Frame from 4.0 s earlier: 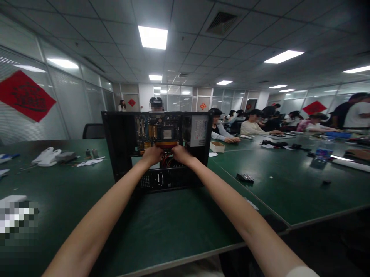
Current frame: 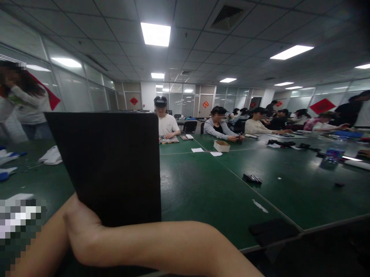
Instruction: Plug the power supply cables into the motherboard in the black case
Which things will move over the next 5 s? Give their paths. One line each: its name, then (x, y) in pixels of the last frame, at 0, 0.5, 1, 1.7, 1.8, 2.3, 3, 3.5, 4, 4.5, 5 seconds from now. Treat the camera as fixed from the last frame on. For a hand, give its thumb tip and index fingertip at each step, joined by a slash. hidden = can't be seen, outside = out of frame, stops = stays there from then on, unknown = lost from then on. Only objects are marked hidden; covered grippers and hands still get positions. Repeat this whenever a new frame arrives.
black computer case: (113, 173) (120, 171) (159, 158) (167, 146) stops
multicolored power supply cable bundle: (184, 158) (184, 158) (184, 158) (184, 158) (184, 158) (184, 158) (184, 158) (170, 153) (185, 146) (183, 143) (178, 145)
right hand: (101, 196)/(108, 195) (105, 236)/(105, 231) (126, 214)/(135, 205) (193, 169)/(198, 169) (196, 165)/(200, 165) (196, 165)/(203, 164) (186, 164)/(189, 163) (156, 161)/(156, 156) (173, 136)/(168, 131) (176, 132)/(170, 125) (175, 133)/(171, 129)

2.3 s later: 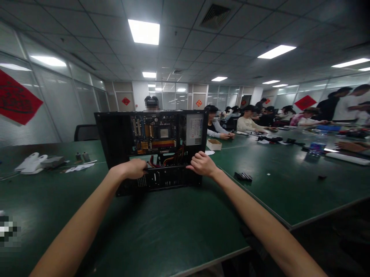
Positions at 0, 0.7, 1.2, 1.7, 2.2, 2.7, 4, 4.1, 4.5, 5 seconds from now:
multicolored power supply cable bundle: (168, 160) (168, 160) (156, 160) (162, 156) (165, 154) (163, 153) (162, 161) stops
left hand: (146, 173)/(145, 175) (140, 168)/(143, 164) (145, 166)/(148, 164) (156, 151)/(155, 139) (157, 145)/(157, 138) (155, 145)/(159, 138) (158, 155)/(160, 154) stops
right hand: (187, 168)/(194, 166) (175, 167)/(180, 166) (145, 166)/(145, 160) (158, 140)/(153, 134) (161, 136)/(155, 129) (160, 137)/(157, 132) (170, 155)/(168, 154) (169, 156)/(168, 155) (170, 159)/(168, 157) (169, 160)/(168, 158)

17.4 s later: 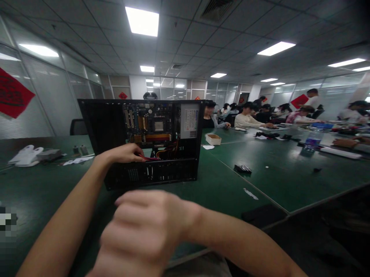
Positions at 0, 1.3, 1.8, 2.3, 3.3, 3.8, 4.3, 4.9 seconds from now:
multicolored power supply cable bundle: (159, 155) (164, 155) (166, 164) (175, 157) (175, 156) (175, 157) (168, 150) (164, 153)
left hand: (146, 162)/(143, 162) (152, 160)/(146, 162) (169, 170)/(170, 161) (169, 173)/(172, 165) (166, 156)/(166, 153) (168, 150)/(172, 138) (161, 145)/(164, 138) (158, 147)/(160, 147)
right hand: (91, 264)/(116, 226) (182, 165)/(191, 165) (160, 158)/(163, 161) (176, 145)/(178, 151) (174, 149)/(174, 156) (176, 147)/(175, 151) (177, 147)/(170, 140) (174, 147)/(171, 145)

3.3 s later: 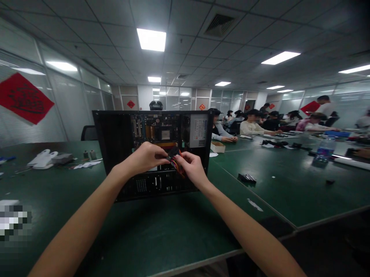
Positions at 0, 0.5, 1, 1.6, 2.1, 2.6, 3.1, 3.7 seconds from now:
multicolored power supply cable bundle: (176, 162) (176, 163) (171, 156) (167, 159) stops
left hand: (168, 162)/(168, 159) (170, 157)/(174, 145) (164, 151)/(167, 145) (161, 153)/(163, 153) (161, 156)/(163, 156) (160, 156)/(162, 157) stops
right hand: (175, 156)/(176, 162) (178, 154)/(177, 158) (179, 154)/(172, 147) (177, 153)/(173, 152) (176, 158)/(173, 156) (175, 159)/(173, 158) (174, 158)/(171, 157) (167, 155)/(164, 154)

